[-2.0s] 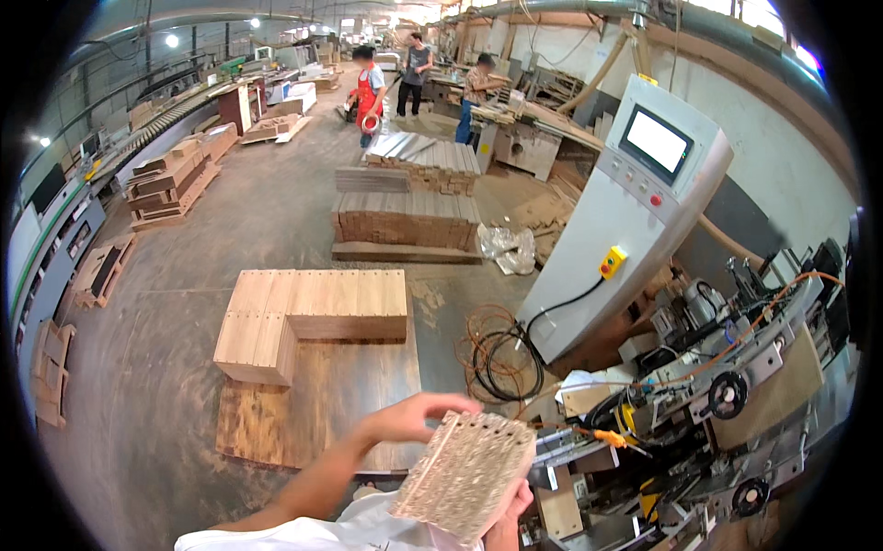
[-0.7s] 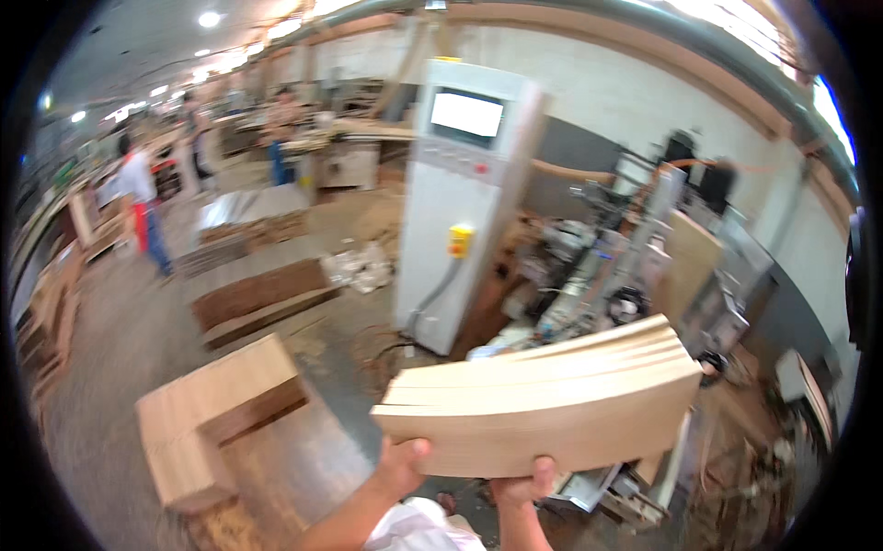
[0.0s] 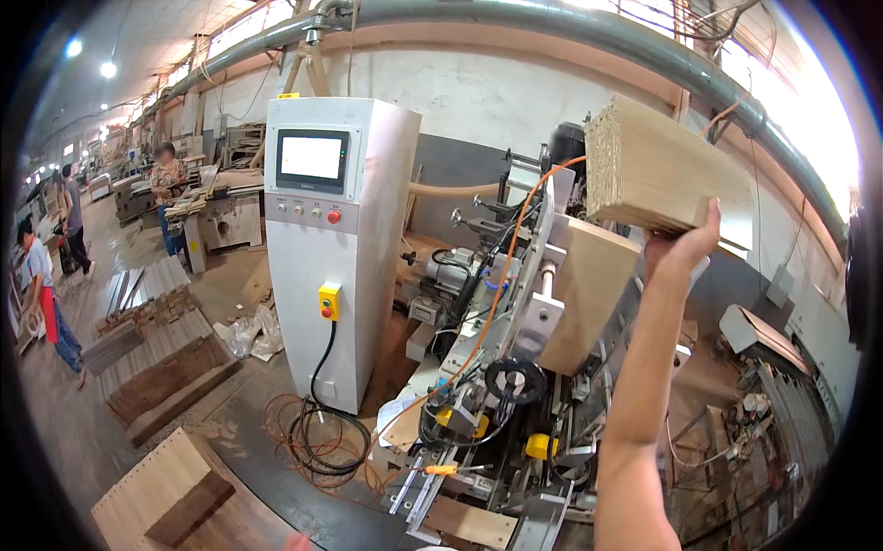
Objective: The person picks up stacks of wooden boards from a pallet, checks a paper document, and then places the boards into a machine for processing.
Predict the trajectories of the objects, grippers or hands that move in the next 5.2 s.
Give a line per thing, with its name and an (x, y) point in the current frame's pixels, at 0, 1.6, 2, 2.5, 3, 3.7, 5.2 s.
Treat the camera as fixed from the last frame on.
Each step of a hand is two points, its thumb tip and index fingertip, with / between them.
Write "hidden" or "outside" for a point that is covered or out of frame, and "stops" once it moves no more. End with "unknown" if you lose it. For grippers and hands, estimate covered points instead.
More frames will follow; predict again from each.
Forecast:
left hand: (304, 536)/(302, 532) outside outside outside outside outside outside

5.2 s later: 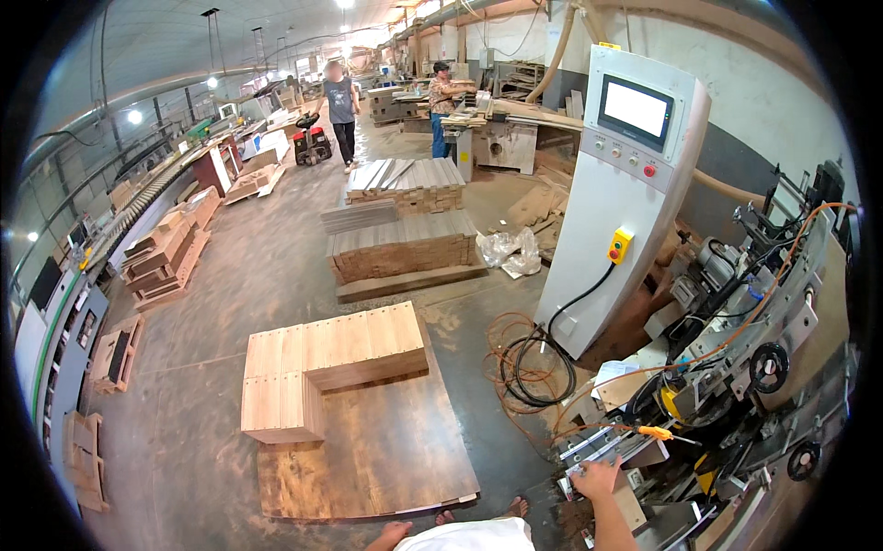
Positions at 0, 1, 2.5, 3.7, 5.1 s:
stack of light wooden boards with drilled holes: (626, 506) (626, 506) (626, 506) (626, 506) (648, 506)
left hand: (412, 523)/(409, 528) (416, 523)/(417, 530) (419, 523)/(416, 532) (441, 514)/(439, 518) (422, 544)/(421, 547)
right hand: (575, 475)/(584, 467) (575, 476)/(584, 468) (575, 475)/(587, 466) (611, 524)/(588, 518) (651, 529)/(655, 508)

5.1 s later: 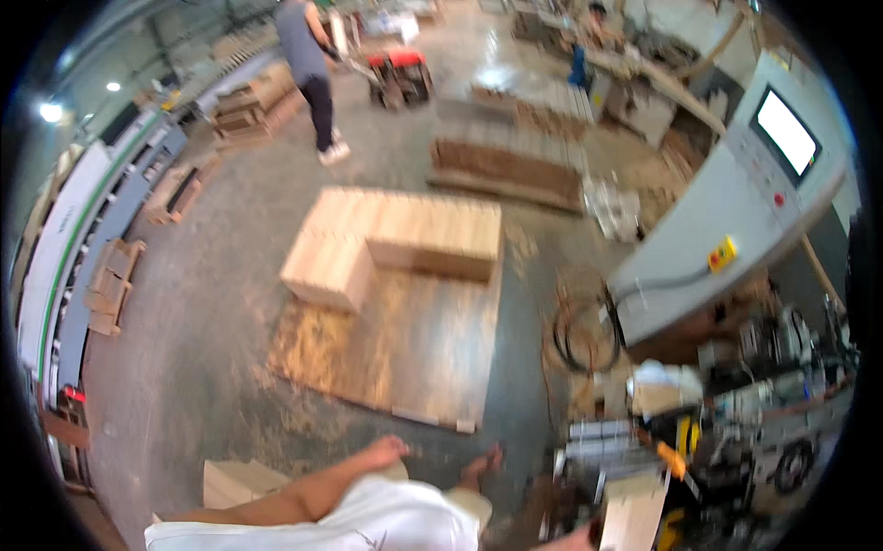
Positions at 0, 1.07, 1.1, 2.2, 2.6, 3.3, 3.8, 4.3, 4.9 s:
stack of light wooden boards with drilled holes: (632, 514) (423, 459) (423, 459) (421, 453) (424, 454) (421, 427) (411, 375) (366, 348) (370, 337)
left hand: (408, 450)/(406, 453) (421, 460)/(414, 465) (419, 460)/(413, 468) (421, 447)/(424, 458) (421, 454)/(422, 465) (431, 456)/(400, 436) (425, 406)/(392, 389) (356, 349)/(361, 355) (372, 342)/(370, 351)
right hand: (617, 539)/(630, 520) (444, 462)/(436, 468) (441, 461)/(434, 470) (442, 454)/(435, 462) (442, 454)/(436, 463) (452, 449)/(435, 450) (448, 399)/(434, 401) (411, 360)/(408, 363) (390, 338)/(392, 348)

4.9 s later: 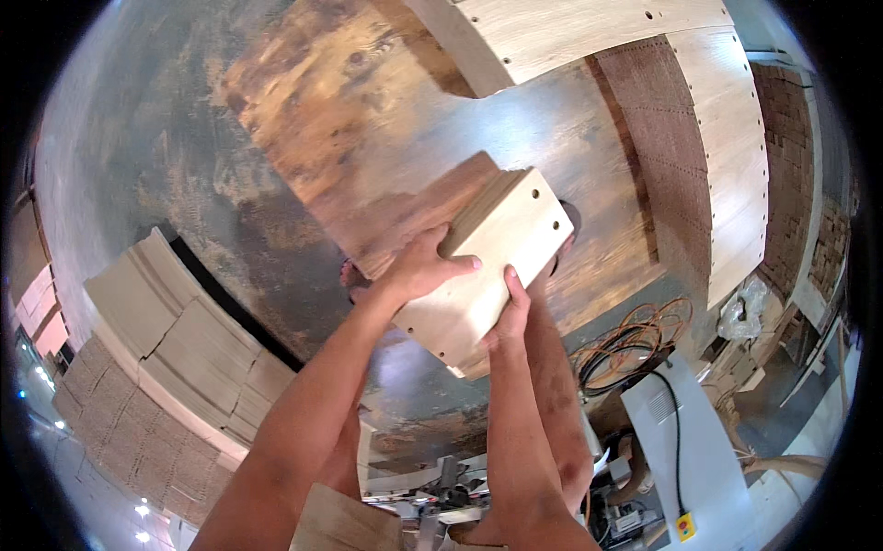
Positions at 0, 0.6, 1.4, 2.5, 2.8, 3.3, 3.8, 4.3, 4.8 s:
stack of light wooden boards with drilled holes: (486, 269) (558, 160) (541, 158) (559, 109) (564, 105) (564, 108) (569, 116) (562, 113) hidden
left hand: (477, 265)/(450, 233) (549, 160)/(524, 125) (502, 182)/(481, 183) (513, 123)/(500, 113) (499, 97)/(507, 101) (505, 105)/(505, 107) (477, 154)/(468, 155) (405, 278)/(404, 274) (403, 280)/(401, 277)
right hand: (510, 268)/(490, 255) (577, 164)/(555, 160) (598, 116)/(594, 119) (635, 112)/(597, 98) (643, 111)/(606, 95) unknown

